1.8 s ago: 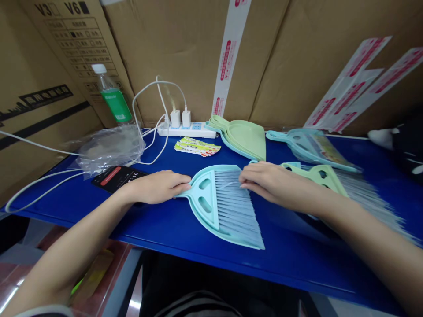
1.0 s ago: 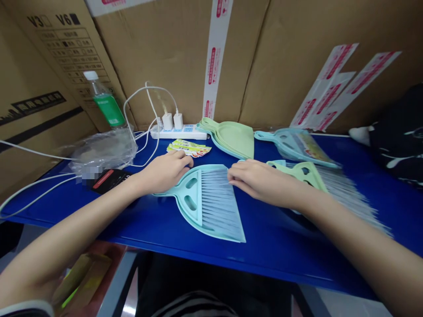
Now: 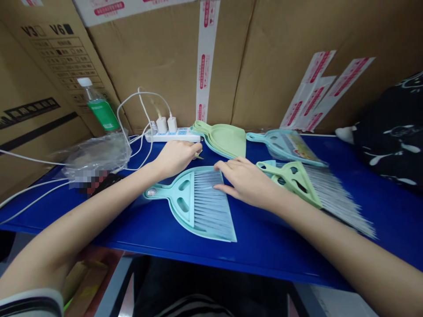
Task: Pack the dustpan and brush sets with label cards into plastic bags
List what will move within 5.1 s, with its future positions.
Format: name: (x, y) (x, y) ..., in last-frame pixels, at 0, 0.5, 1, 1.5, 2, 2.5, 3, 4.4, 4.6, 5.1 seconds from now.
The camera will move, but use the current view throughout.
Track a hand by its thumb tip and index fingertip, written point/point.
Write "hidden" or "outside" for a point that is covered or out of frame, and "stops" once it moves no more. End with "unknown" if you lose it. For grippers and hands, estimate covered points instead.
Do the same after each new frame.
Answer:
yellow-green label card: (196, 155) (202, 183) (210, 198) stops
left hand: (191, 154)/(195, 155) (198, 198)/(199, 202) (204, 218)/(203, 223) (161, 212)/(173, 186) (162, 205)/(179, 188) (175, 225)/(206, 189) (180, 231)/(206, 198) stops
right hand: (214, 185)/(215, 175) (214, 181)/(218, 186) (218, 178)/(221, 185) (220, 180)/(224, 188) (218, 180)/(221, 187) (223, 185)/(226, 190) (221, 187)/(225, 192) stops

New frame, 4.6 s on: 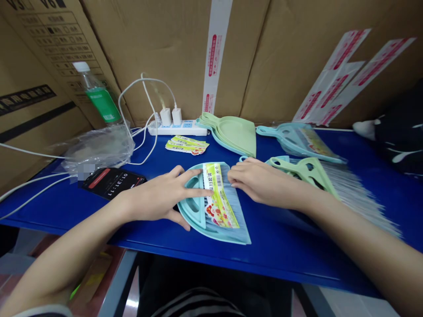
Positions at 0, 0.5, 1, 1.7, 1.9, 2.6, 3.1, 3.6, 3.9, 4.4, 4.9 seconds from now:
light blue dustpan and brush set: (206, 199) (205, 199) (205, 199) (206, 199) (206, 200) (207, 199) (210, 198) (212, 196) stops
left hand: (190, 227)/(215, 193) (190, 228)/(215, 195) (189, 228)/(215, 195) (189, 227)/(216, 193) (189, 226)/(217, 187) (189, 229)/(208, 175) (182, 206)/(176, 190) (186, 205)/(179, 190) (186, 205)/(179, 190) stops
right hand: (232, 182)/(237, 191) (232, 180)/(238, 192) (231, 181)/(239, 190) (232, 179)/(238, 189) (227, 181)/(229, 180) (225, 190)/(220, 171) (230, 187)/(233, 175) (229, 180)/(236, 179) (234, 177)/(241, 180) (240, 172)/(244, 181) (239, 171)/(243, 180)

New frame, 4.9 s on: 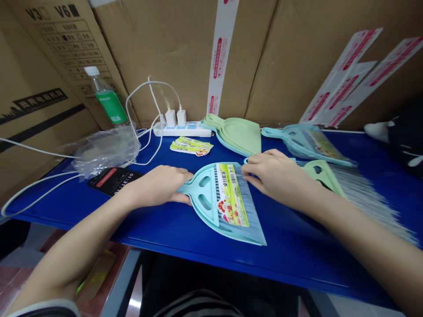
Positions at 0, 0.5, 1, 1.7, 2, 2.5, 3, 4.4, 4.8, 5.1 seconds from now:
clear plastic bag: hidden hidden hidden hidden hidden (101, 151) (101, 152) (128, 153) stops
left hand: (193, 205)/(187, 190) (192, 205)/(187, 191) (192, 205)/(188, 190) (193, 207)/(187, 188) (171, 164)/(165, 155) (146, 157)/(143, 153) (146, 149)/(139, 153) (166, 173)/(173, 178) stops
right hand: (243, 172)/(248, 182) (244, 173)/(251, 184) (245, 174)/(251, 184) (246, 174)/(253, 186) (245, 174)/(250, 185) (244, 173)/(250, 186) (248, 175)/(250, 184) (265, 169)/(253, 175) (249, 167)/(242, 169) (236, 164)/(227, 162)

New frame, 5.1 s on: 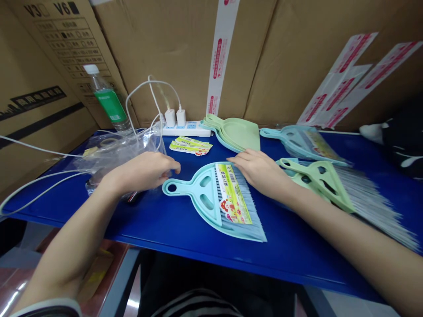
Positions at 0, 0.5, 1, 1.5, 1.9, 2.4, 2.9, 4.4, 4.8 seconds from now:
light blue dustpan and brush set: (220, 197) (225, 203) (229, 207) (232, 202) (230, 201) (236, 203) (235, 204) (233, 201) (229, 201)
yellow-green label card: (234, 195) (241, 201) (246, 205) (249, 201) (247, 200) (253, 202) (253, 204) (250, 200) (244, 200)
clear plastic bag: (129, 152) (131, 152) (134, 147) (140, 138) (154, 115) (155, 143) (152, 152) (171, 179) (176, 183)
left hand: (163, 174)/(175, 179) (169, 178)/(176, 185) (173, 174)/(185, 177) (163, 152)/(173, 143) (173, 149)/(182, 144) (175, 174)/(189, 168) (173, 155)/(183, 149) (182, 176)/(180, 182) (195, 175)/(191, 180)
right hand: (235, 164)/(226, 162) (248, 165)/(235, 170) (243, 168)/(236, 175) (255, 170)/(244, 173) (255, 169)/(244, 172) (253, 165)/(251, 171) (248, 162)/(249, 172) (248, 164)/(246, 171) (246, 162)/(244, 170)

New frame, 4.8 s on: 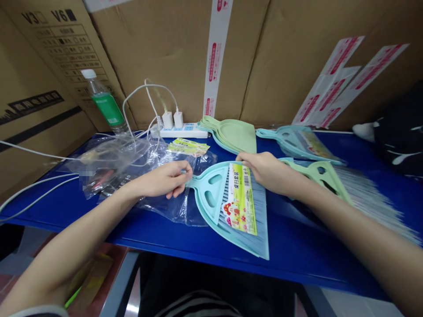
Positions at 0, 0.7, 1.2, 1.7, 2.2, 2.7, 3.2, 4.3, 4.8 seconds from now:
light blue dustpan and brush set: (226, 202) (222, 198) (224, 197) (220, 201) (216, 197) (214, 195) (212, 193) (212, 185) (212, 185)
yellow-green label card: (241, 200) (235, 196) (238, 196) (235, 199) (230, 196) (226, 196) (225, 195) (226, 188) (223, 189)
clear plastic bag: (173, 185) (175, 189) (176, 190) (187, 196) (189, 193) (190, 191) (189, 191) (192, 186) (192, 186)
left hand: (193, 176)/(188, 181) (157, 157)/(153, 168) (149, 163)/(143, 173) (173, 169)/(169, 175) (174, 169)/(171, 175) (171, 164)/(177, 166) (170, 166)/(177, 165) (166, 167)/(174, 165) (166, 167)/(173, 166)
right hand: (243, 163)/(240, 170) (240, 161)/(238, 169) (241, 160)/(240, 167) (239, 160)/(240, 166) (239, 160)/(239, 165) (238, 160)/(238, 165) (236, 158)/(236, 163) (226, 176)/(222, 164) (224, 176)/(223, 166)

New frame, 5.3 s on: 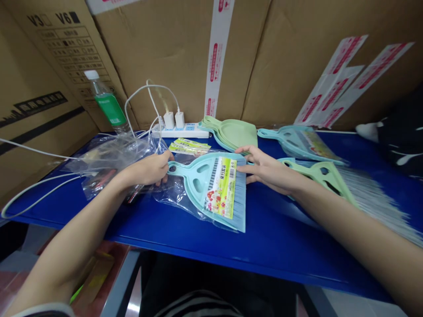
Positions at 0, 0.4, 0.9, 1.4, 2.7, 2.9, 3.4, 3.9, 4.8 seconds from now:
yellow-green label card: (222, 188) (222, 181) (218, 183) (221, 181) (216, 182) (216, 183) (218, 188) (216, 190) (214, 191)
clear plastic bag: (194, 186) (201, 183) (215, 188) (221, 187) (215, 189) (215, 190) (216, 195) (210, 191) (210, 189)
left hand: (166, 166)/(174, 166) (165, 165)/(171, 165) (162, 167)/(165, 173) (165, 164)/(166, 170) (163, 158)/(159, 159) (163, 159)/(162, 157) (169, 161)/(167, 165) (174, 161)/(177, 164) (174, 166)/(185, 164)
right hand: (232, 167)/(234, 155) (239, 169)/(233, 150) (245, 173)/(230, 151) (251, 169)/(231, 156) (247, 164)/(242, 168) (252, 166)/(245, 170) (255, 179)/(257, 181) (251, 172)/(257, 177) (242, 179)/(253, 184)

